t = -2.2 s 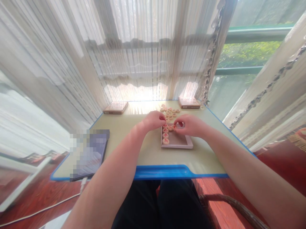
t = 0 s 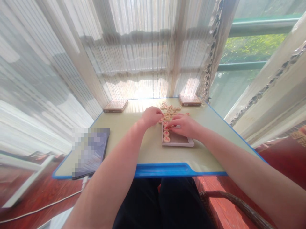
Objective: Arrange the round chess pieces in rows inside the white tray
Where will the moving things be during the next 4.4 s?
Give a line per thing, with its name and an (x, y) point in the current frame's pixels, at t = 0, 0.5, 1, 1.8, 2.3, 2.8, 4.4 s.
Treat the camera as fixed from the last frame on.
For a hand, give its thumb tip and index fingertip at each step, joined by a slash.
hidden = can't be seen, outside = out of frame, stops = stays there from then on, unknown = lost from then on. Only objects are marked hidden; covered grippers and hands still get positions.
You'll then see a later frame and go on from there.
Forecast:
left hand: (160, 116)/(162, 118) (156, 113)/(159, 115) (151, 112)/(153, 112) (151, 112)/(153, 113) (148, 107)/(149, 105) (154, 113)/(157, 113) (154, 113)/(155, 113)
right hand: (170, 129)/(166, 129) (169, 129)/(166, 129) (174, 122)/(171, 121) (170, 128)/(167, 129) (182, 109)/(180, 103) (187, 109)/(184, 108) (173, 124)/(171, 116)

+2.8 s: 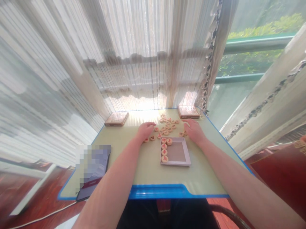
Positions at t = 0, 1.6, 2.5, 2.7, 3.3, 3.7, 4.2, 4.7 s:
left hand: (153, 127)/(156, 126) (153, 127)/(155, 126) (152, 126)/(154, 123) (153, 125)/(154, 122) (139, 118)/(148, 118) (139, 119)/(147, 118) (148, 139)/(149, 131) (145, 137)/(148, 129)
right hand: (185, 124)/(182, 121) (171, 141)/(169, 132) (202, 117)/(205, 121) (191, 121)/(193, 120) (184, 126)/(183, 121) (186, 122)/(185, 120) (185, 126)/(182, 124) (183, 128)/(179, 127)

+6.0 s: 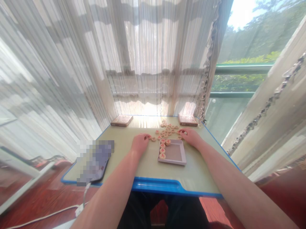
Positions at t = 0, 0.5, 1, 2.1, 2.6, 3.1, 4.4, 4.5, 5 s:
round wooden chess piece: hidden hidden (167, 123) (171, 135) (169, 137) (171, 138) (168, 147) stops
left hand: (147, 137)/(150, 136) (148, 135)/(150, 135) (147, 134)/(150, 135) (167, 137)/(167, 139) (168, 137)/(168, 139) (163, 134)/(164, 138) (151, 131)/(148, 138) stops
right hand: (181, 133)/(179, 132) (180, 131)/(177, 129) (164, 126)/(167, 124) (170, 139)/(170, 134) (168, 141)/(167, 135) (172, 142)/(170, 137) (169, 149)/(169, 150) stops

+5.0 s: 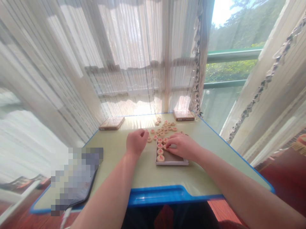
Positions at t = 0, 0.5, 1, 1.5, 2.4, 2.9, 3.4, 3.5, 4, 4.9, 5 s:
round wooden chess piece: hidden hidden hidden hidden (188, 128) (182, 125) (172, 142) stops
left hand: (146, 131)/(143, 140) (146, 132)/(146, 136) (147, 136)/(149, 135) (143, 137)/(148, 133) (144, 137)/(147, 134) (144, 138)/(148, 135) stops
right hand: (168, 148)/(168, 150) (176, 135)/(173, 133) (178, 130)/(175, 131) (177, 131)/(177, 130) (186, 129)/(187, 130) (182, 129)/(181, 124) (174, 145)/(170, 141) (175, 147)/(172, 145) (174, 150)/(172, 145) (172, 148)/(173, 146) (171, 146)/(172, 143)

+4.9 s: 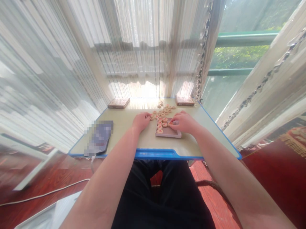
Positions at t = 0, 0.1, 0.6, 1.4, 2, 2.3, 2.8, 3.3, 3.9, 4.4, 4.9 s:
round wooden chess piece: (171, 125) (170, 123) (166, 129) stops
round wooden chess piece: hidden hidden hidden hidden hidden hidden hidden (150, 116) (150, 117) (154, 115) (161, 118)
left hand: (149, 117)/(151, 115) (149, 117)/(151, 115) (149, 117)/(151, 116) (149, 117)/(151, 116) (149, 117)/(152, 116) (149, 117)/(151, 116) (148, 118)/(151, 116) (148, 117)/(152, 114) (149, 117)/(151, 116) (157, 116)/(155, 112) (161, 120)/(161, 116)
right hand: (170, 125)/(171, 124) (170, 124)/(171, 122) (167, 127)/(166, 124) (165, 129)/(167, 129) (166, 131)/(169, 130) (165, 130)/(169, 129) (170, 129)/(166, 134) (171, 128)/(165, 131) (173, 123)/(168, 125) (166, 121)/(165, 120) (162, 122)/(162, 118)

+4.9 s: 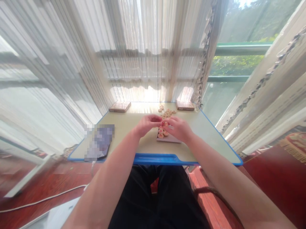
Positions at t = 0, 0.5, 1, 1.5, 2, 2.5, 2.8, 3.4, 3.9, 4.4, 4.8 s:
round wooden chess piece: (163, 123) (165, 124) (167, 127) (166, 130) stops
left hand: (163, 124)/(162, 120) (163, 125)/(163, 121) (150, 120)/(152, 120) (151, 121)/(153, 121) (150, 121)/(152, 121) (150, 121)/(152, 121) (160, 126)/(159, 126) (160, 126)/(159, 127) (159, 125)/(159, 127) (156, 122)/(156, 124) (156, 122)/(156, 124)
right hand: (163, 127)/(163, 123) (164, 128)/(164, 123) (166, 130)/(167, 126) stops

